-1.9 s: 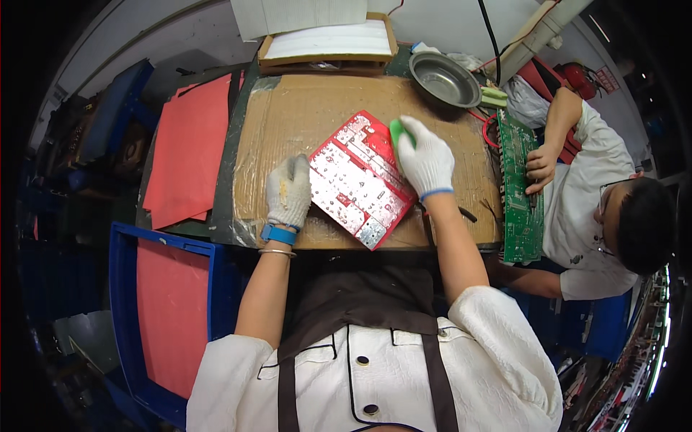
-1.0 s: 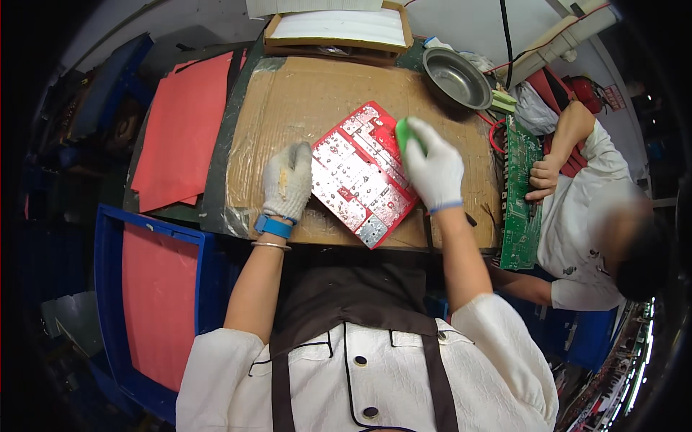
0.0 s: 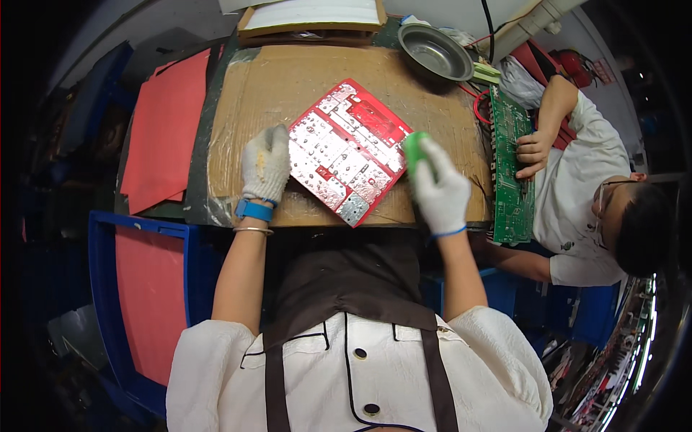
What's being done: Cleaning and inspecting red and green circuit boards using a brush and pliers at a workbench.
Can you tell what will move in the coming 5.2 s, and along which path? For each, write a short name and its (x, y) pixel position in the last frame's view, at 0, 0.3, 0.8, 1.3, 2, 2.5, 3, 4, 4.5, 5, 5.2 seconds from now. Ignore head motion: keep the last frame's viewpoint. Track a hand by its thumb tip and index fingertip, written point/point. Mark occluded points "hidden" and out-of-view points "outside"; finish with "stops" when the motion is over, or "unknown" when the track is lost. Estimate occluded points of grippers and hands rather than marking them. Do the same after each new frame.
red circuit board: (349, 152) (354, 151) (347, 153) (337, 166) (334, 165) (337, 161) (338, 158) (338, 155) (339, 155) (335, 151) (333, 152)
green scrub brush: (416, 154) (358, 196) (397, 107) (413, 227) (404, 204) (433, 156) (401, 156) (415, 163) (427, 175) (398, 177) (356, 210)
left hand: (279, 127)/(281, 140) (280, 129)/(281, 141) (282, 142)/(279, 151) (292, 211)/(289, 208) (284, 144)/(284, 151) (284, 140)/(281, 156) (288, 139)/(284, 155) (290, 138)/(286, 152) (289, 140)/(285, 154) (287, 133)/(286, 148) (286, 130)/(296, 143)
right hand: (413, 170)/(414, 152) (370, 209)/(363, 188) (396, 105)/(394, 89) (420, 229)/(422, 205) (408, 194)/(406, 170) (439, 146)/(437, 126) (408, 152)/(404, 135) (416, 156)/(407, 146) (418, 157)/(409, 145) (400, 169)/(397, 144) (363, 210)/(357, 183)

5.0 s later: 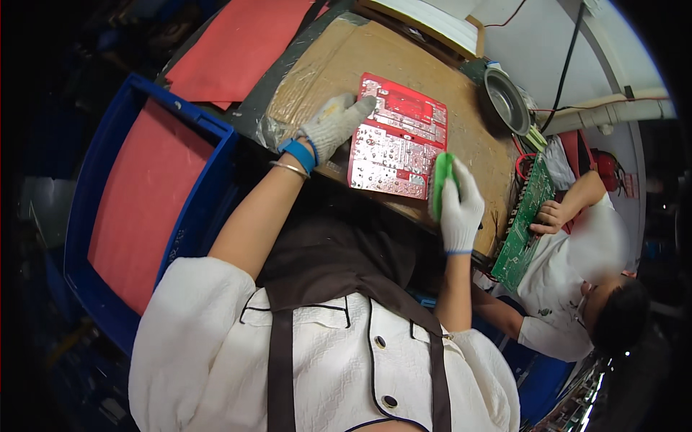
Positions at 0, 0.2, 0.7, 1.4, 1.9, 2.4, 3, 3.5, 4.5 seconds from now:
green scrub brush: (441, 186) (399, 193) (359, 143) (359, 195) (351, 204) (349, 197) (348, 150) (380, 210) (377, 197)
left hand: (370, 99)/(354, 114) (372, 96)/(366, 114) (336, 82)/(357, 107) (347, 95)/(353, 110) (337, 97)/(350, 94) (338, 95)/(348, 105) (334, 105)/(337, 100) (346, 87)/(358, 107) (343, 89)/(354, 103)
right hand: (447, 179)/(452, 158) (405, 196)/(411, 170) (355, 157)/(353, 132) (354, 219)/(345, 189) (348, 227)/(340, 201) (340, 214)/(335, 188) (336, 181)/(332, 155) (379, 226)/(386, 204) (379, 214)/(386, 189)

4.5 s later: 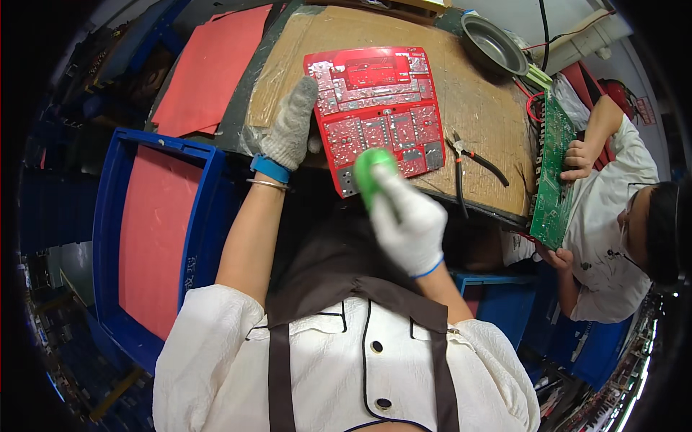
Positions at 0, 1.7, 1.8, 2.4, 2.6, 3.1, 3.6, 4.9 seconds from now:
green scrub brush: (375, 176) (490, 44) (485, 48) (500, 52) (360, 136) (391, 111) (315, 70) (334, 63)
left hand: (301, 76)/(326, 88) (290, 142)/(285, 138) (296, 157)/(288, 150) (325, 176)/(320, 166) (328, 174)/(323, 167) (329, 169)/(327, 166) (327, 168)/(326, 161) (325, 104)/(326, 83)
right hand: (384, 194)/(382, 165) (489, 37)/(493, 37) (485, 40)/(488, 39) (495, 48)/(494, 37) (396, 115)/(397, 91) (381, 126)/(372, 101) (319, 79)/(315, 65) (342, 65)/(328, 50)

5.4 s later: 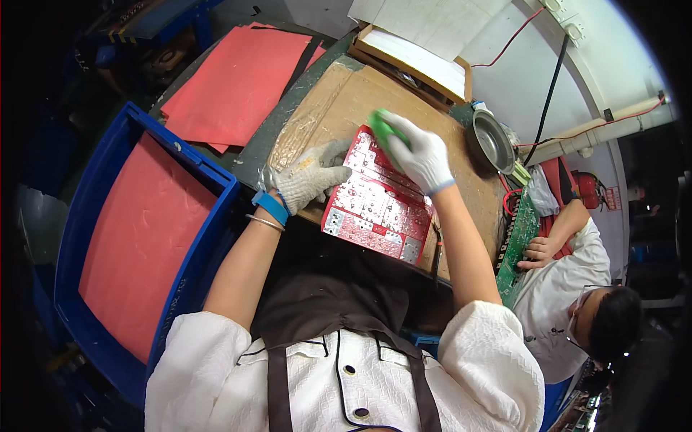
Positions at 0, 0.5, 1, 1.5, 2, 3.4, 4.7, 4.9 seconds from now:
green scrub brush: (386, 136) (428, 173) (388, 185) (403, 173) (392, 166) (483, 140) (386, 172) (383, 171)
left hand: (352, 173)/(350, 146) (356, 174)/(353, 151) (356, 182)/(350, 157) (353, 184)/(351, 158) (351, 184)/(348, 160) (348, 192)/(343, 163) (362, 225)/(346, 195) (361, 227)/(351, 205)
right hand: (394, 139)/(389, 118) (413, 173)/(419, 157) (391, 195)/(396, 175) (389, 178)/(394, 164) (392, 174)/(396, 161) (487, 135)/(490, 132) (395, 182)/(399, 169) (389, 176)/(392, 158)

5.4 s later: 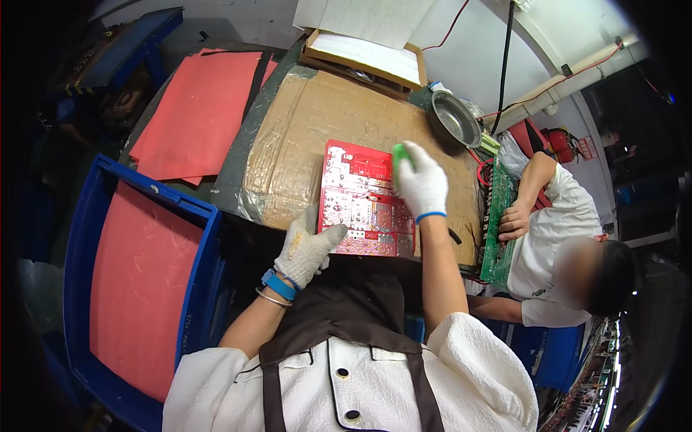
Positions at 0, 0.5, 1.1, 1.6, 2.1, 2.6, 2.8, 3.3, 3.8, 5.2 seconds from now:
red circuit board: (368, 198) (368, 200) (367, 206) (363, 200) (368, 204) (367, 203) (362, 201) (348, 190) (343, 187) (344, 181)
green scrub brush: (401, 163) (395, 153) (318, 151) (403, 182) (362, 254) (469, 193) (455, 193) (451, 191) (453, 207) (453, 207)
cutting pliers with black and orange handles: (453, 234) (453, 234) (453, 234) (453, 234) (453, 234) (453, 234) (453, 234) (453, 234) (453, 234) (370, 229)
left hand: (341, 228)/(332, 218) (341, 229)/(334, 215) (341, 229)/(333, 219) (302, 202)/(326, 223) (322, 213)/(323, 214) (323, 254)/(321, 261) (327, 240)/(326, 253) (289, 190)/(287, 201) (297, 186)/(287, 183) (295, 180)/(286, 163)
right hand: (388, 154)/(391, 146) (389, 152)/(391, 143) (328, 154)/(329, 139) (396, 189)/(397, 173) (372, 261)/(375, 239) (458, 207)/(463, 181) (452, 210)/(458, 185) (445, 203)/(446, 194) (415, 259)/(447, 218) (370, 252)/(382, 219)

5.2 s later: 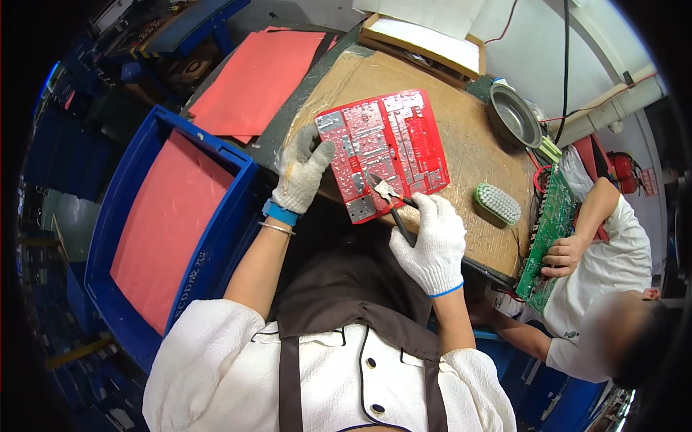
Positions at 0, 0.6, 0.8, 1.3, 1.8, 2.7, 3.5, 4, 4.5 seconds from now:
cutting pliers with black and orange handles: (396, 201) (457, 188) (454, 182) (441, 161) (439, 154) (444, 141) (447, 138) (479, 129) (477, 148)
right hand: (398, 232)/(414, 196) (447, 218)/(467, 194) (445, 214)/(466, 190) (434, 192)/(455, 167) (436, 186)/(453, 157) (463, 167)/(458, 132) (469, 162)/(463, 129) (479, 152)/(490, 128) (489, 210)/(511, 188)

